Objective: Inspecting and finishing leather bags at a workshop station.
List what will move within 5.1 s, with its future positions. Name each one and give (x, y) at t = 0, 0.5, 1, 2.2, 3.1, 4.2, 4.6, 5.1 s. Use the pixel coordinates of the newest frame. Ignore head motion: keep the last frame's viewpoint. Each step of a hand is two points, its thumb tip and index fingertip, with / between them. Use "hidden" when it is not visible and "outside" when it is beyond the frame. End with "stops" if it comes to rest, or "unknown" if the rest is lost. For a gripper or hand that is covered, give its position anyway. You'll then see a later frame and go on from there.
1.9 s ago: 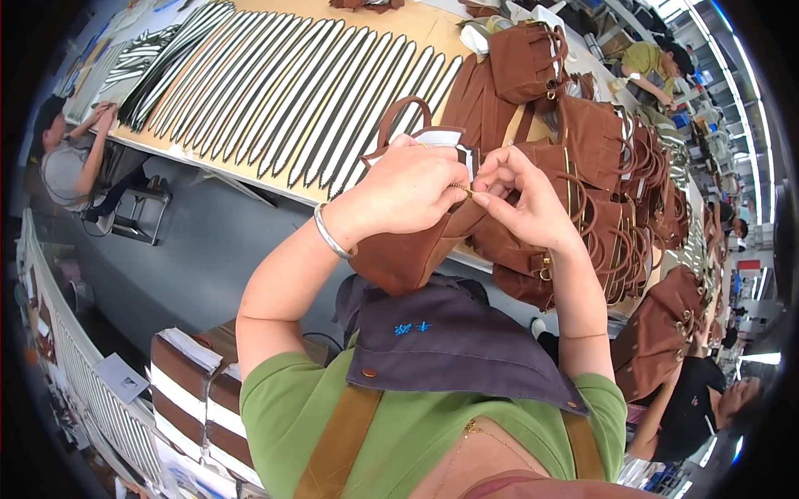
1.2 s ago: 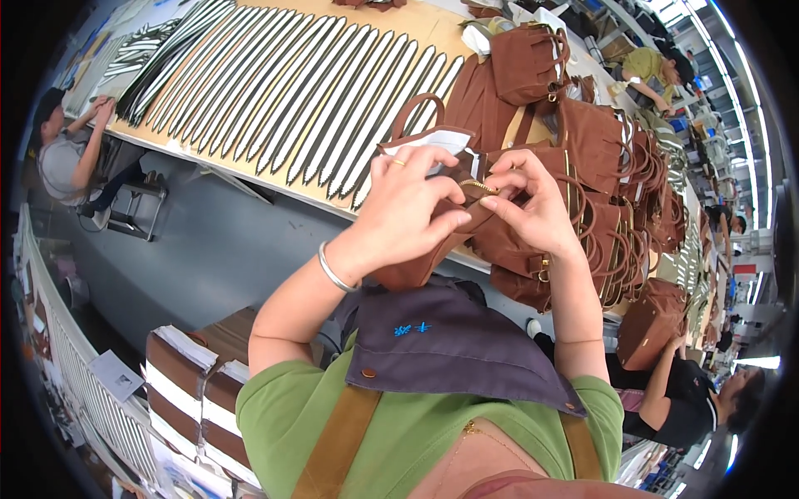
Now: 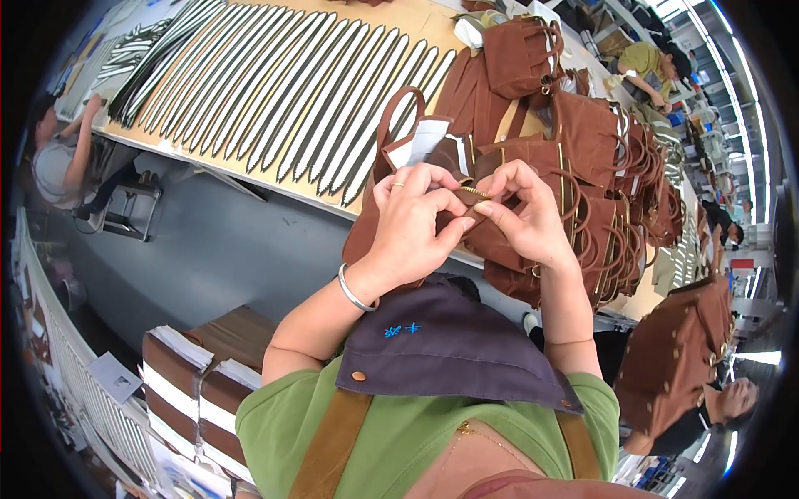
brown handbag with gold zipper: (418, 210) (412, 214) (457, 219) (466, 216) (464, 226) (464, 233) stops
left hand: (467, 227)/(458, 218) (379, 178)/(407, 161) (424, 209)/(434, 202) (423, 180)/(441, 175) (447, 211)/(449, 200) (441, 211)/(439, 201) (438, 213)/(434, 201) (439, 217)/(435, 206)
right hand: (479, 207)/(491, 191) (468, 221)/(465, 173) (512, 209)/(512, 187) (516, 188)/(510, 175) (471, 205)/(465, 199) (466, 219)/(457, 210) (468, 219)/(458, 215) (475, 222)/(458, 220)

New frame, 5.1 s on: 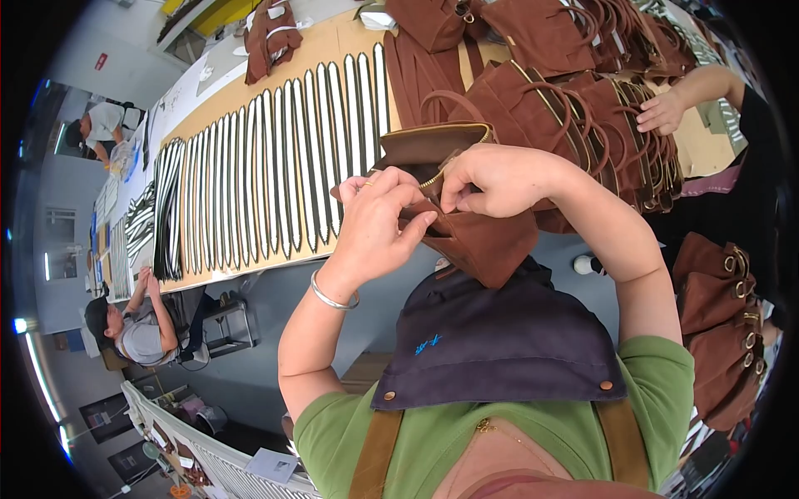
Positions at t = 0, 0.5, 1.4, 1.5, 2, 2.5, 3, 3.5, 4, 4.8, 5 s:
brown handbag with gold zipper: (464, 218) (464, 217) (460, 216) (462, 216) (458, 211) (461, 213) (460, 213) (461, 213) (459, 211) (550, 201) (564, 204)
left hand: (427, 220)/(418, 214) (428, 223)/(418, 214) (428, 218)/(421, 214) (430, 216)/(425, 212) (428, 196)/(419, 194) (437, 196)/(424, 196) (437, 197)/(424, 196) (448, 201)/(439, 181) (443, 198)/(436, 188) (522, 154)/(520, 140) (554, 173)/(564, 150)
right hand: (464, 202)/(450, 208) (463, 231)/(458, 215) (460, 198)/(449, 184) (457, 190)/(446, 176) (453, 188)/(452, 180) (460, 189)/(453, 182) (460, 192)/(456, 186) (467, 192)/(462, 186) (484, 190)/(467, 162) (583, 207)/(572, 185) (587, 202)/(575, 183)

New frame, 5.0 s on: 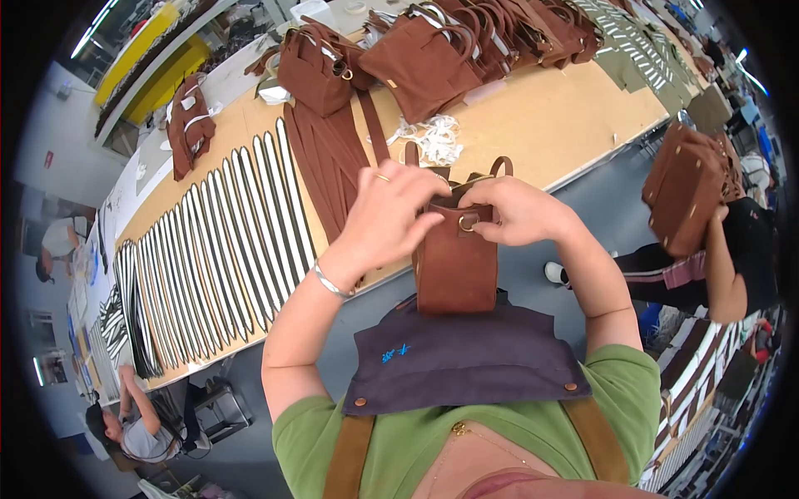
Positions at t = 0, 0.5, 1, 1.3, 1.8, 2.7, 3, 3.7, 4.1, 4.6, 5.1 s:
brown handbag with gold zipper: (456, 241) (453, 244) (423, 258) (411, 261) (411, 259) (418, 253) (418, 253) (414, 255) (444, 223) (598, 194) (636, 138)
left hand: (435, 216)/(438, 191) (437, 237)/(436, 223) (397, 264)/(399, 252) (386, 273)/(384, 265) (385, 261)/(386, 251) (387, 253)/(392, 242) (389, 251)/(389, 243) (391, 280)/(387, 274) (446, 310)/(451, 294) (605, 259)/(610, 251) (625, 144)/(630, 139)
right hand: (482, 229)/(467, 214) (472, 216)/(466, 218) (425, 244)/(424, 243) (419, 237)/(413, 237) (427, 245)/(419, 244) (420, 236)/(413, 235) (414, 238)/(410, 236) (414, 270)/(413, 268) (471, 304)/(470, 298) (643, 192)/(655, 171) (679, 129)/(685, 119)

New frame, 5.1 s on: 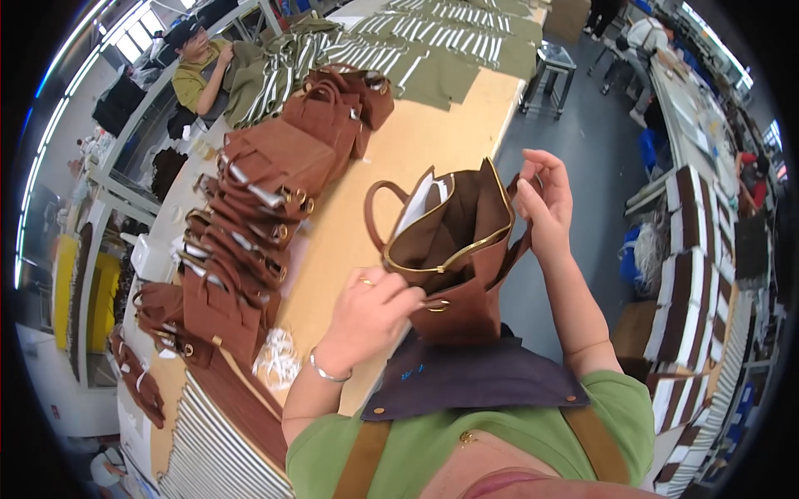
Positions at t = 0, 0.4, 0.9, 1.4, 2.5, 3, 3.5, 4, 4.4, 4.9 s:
brown handbag with gold zipper: (452, 249) (421, 193) (432, 199) (425, 193) (409, 215) (416, 209) (421, 215) (410, 217) stops
left hand: (420, 310)/(421, 303) (376, 249)/(375, 236) (389, 257)/(383, 250) (382, 244)/(389, 247) (347, 278)/(363, 281) (354, 274)/(354, 278) (437, 167)/(434, 162) (417, 168)/(413, 166) (430, 163)/(425, 160) (415, 183)/(414, 183)
right hand: (513, 190)/(520, 156) (464, 222)/(458, 199) (397, 238)/(401, 233) (391, 213)/(389, 211) (421, 178)/(417, 179) (452, 145)/(445, 138) (457, 169)/(449, 157) (432, 166)/(434, 160) (437, 165)/(436, 166) (438, 163)/(440, 164)

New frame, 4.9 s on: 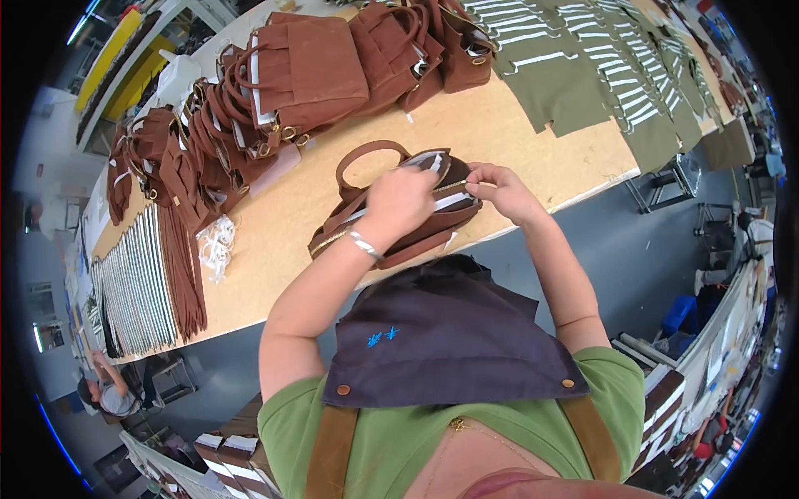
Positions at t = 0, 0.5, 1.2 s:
brown handbag with gold zipper: (402, 212) (400, 201) (391, 168)
left hand: (418, 194)/(417, 193) (338, 253)/(323, 217) (311, 152)/(325, 146)
right hand: (464, 188)/(466, 189) (434, 149)/(440, 117) (465, 176)/(460, 164)

